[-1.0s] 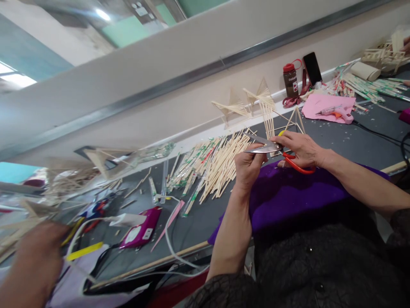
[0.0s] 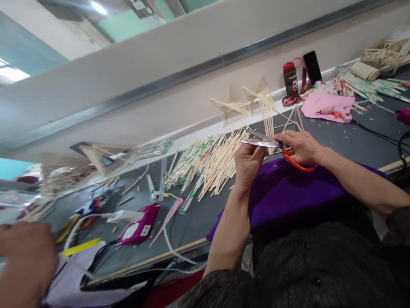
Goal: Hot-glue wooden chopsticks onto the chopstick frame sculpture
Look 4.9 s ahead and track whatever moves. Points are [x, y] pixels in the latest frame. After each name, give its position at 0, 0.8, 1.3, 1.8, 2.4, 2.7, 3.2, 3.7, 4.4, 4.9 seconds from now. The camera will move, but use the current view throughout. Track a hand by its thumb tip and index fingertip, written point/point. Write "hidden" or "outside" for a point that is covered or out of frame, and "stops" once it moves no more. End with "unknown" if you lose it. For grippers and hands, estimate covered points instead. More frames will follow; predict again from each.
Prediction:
left hand: [268, 142]/[264, 146] [266, 144]/[266, 159] [260, 140]/[262, 153] [262, 141]/[259, 147] [269, 147]/[266, 152] [271, 148]/[266, 158] [268, 146]/[265, 162] [270, 147]/[265, 151] stops
right hand: [283, 153]/[273, 141] [282, 157]/[272, 145] [284, 152]/[274, 143] [279, 159]/[273, 143] [279, 164]/[272, 145] [280, 165]/[270, 143] [282, 158]/[272, 147] [283, 156]/[274, 143] [278, 165]/[272, 145] [278, 165]/[271, 145]

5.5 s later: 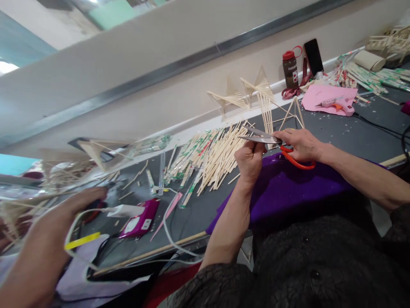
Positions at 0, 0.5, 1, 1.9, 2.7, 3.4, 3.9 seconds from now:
scissors with red and yellow handles: [277, 143] [279, 140] [278, 141] [281, 131] [279, 143] [355, 113] [336, 130]
single wooden chopstick: hidden hidden hidden [254, 133] [259, 138] [264, 142] [257, 152]
left hand: [262, 141]/[265, 149] [264, 136]/[264, 147] [267, 136]/[265, 144] [257, 131]/[262, 130] [262, 138]/[260, 143] [264, 136]/[266, 133] [262, 134]/[262, 126]
right hand: [281, 151]/[272, 139] [283, 149]/[273, 136] [281, 155]/[270, 134] [282, 146]/[275, 127] [280, 155]/[271, 139] [350, 125]/[357, 107] [338, 132]/[342, 128]

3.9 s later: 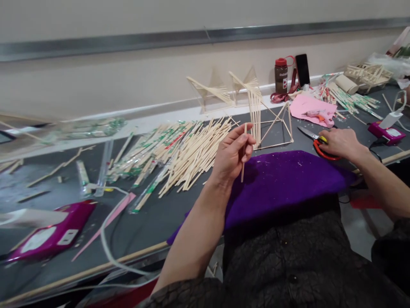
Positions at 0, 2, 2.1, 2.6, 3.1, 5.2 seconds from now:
single wooden chopstick: [244, 152] [264, 150] [264, 150] [265, 151] [265, 151] hidden
pink hot glue gun: [318, 115] [328, 94] [326, 95] [330, 106] [335, 104] [344, 79]
pink paper sheet: [311, 108] [316, 100] [313, 104] [312, 103] [312, 103] hidden
left hand: [252, 134]/[253, 126] [272, 146]/[270, 147] stops
right hand: [321, 142]/[323, 139] [334, 103]/[337, 99] [333, 106]/[335, 102] [333, 114]/[334, 110] [337, 111]/[342, 109] [351, 96]/[352, 88]

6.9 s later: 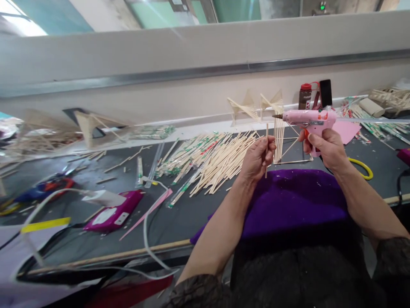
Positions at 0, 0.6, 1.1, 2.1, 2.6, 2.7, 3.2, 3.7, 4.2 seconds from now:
single wooden chopstick: [266, 151] [266, 152] [266, 152] [267, 153] [267, 152] [267, 151] [287, 154] [284, 154] [275, 155]
pink hot glue gun: [311, 119] [305, 128] [306, 128] [307, 127] [304, 126] [304, 126] [296, 130] [292, 132] [302, 126]
left hand: [271, 136]/[274, 140] [270, 136]/[274, 142] [270, 137]/[274, 142] [270, 137]/[275, 143] [271, 137]/[274, 142] [271, 137]/[274, 142] [301, 158]/[296, 161] [303, 156]/[297, 157] [281, 142]/[285, 151]
right hand: [306, 135]/[301, 140] [300, 142]/[301, 147] [300, 143]/[302, 148] [301, 142]/[304, 147] [302, 139]/[298, 146] [307, 136]/[298, 142] [302, 130]/[290, 138] [296, 138]/[288, 137] [310, 128]/[297, 134]

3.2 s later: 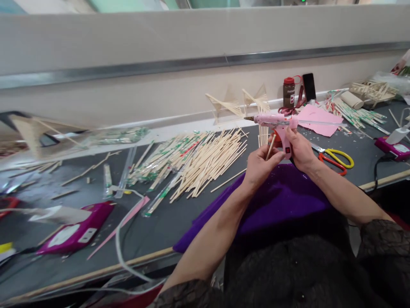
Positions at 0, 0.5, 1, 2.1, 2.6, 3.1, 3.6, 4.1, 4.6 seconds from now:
single wooden chopstick: [270, 150] [267, 150] [258, 151] stops
pink hot glue gun: [277, 124] [273, 127] [283, 120] [286, 123] stops
left hand: [284, 152]/[280, 156] [286, 151]/[281, 152] [263, 137]/[268, 147] [258, 137]/[266, 140] stops
right hand: [283, 125]/[273, 133] [277, 133]/[271, 132] [290, 121]/[279, 128] [287, 128]/[287, 143] [286, 129]/[288, 146] [286, 129]/[288, 143] stops

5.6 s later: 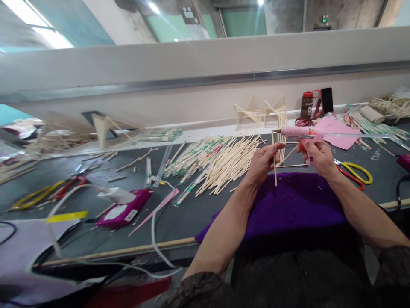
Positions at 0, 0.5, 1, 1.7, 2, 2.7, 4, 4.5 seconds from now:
single wooden chopstick: [274, 158] [275, 159] [275, 158] [245, 140] [239, 139] stops
pink hot glue gun: [306, 134] [306, 134] [307, 134] [301, 139] [296, 146] [294, 149] stops
left hand: [279, 143]/[285, 148] [281, 145]/[286, 150] [280, 145]/[286, 149] [242, 130]/[245, 125] [229, 127]/[228, 119] [230, 127]/[231, 119] [232, 126]/[231, 118] [234, 126]/[235, 120]
right hand: [305, 140]/[300, 150] [306, 140]/[306, 152] [306, 140]/[306, 151] [303, 145]/[300, 157] [297, 152]/[296, 164] [294, 154]/[299, 167] stops

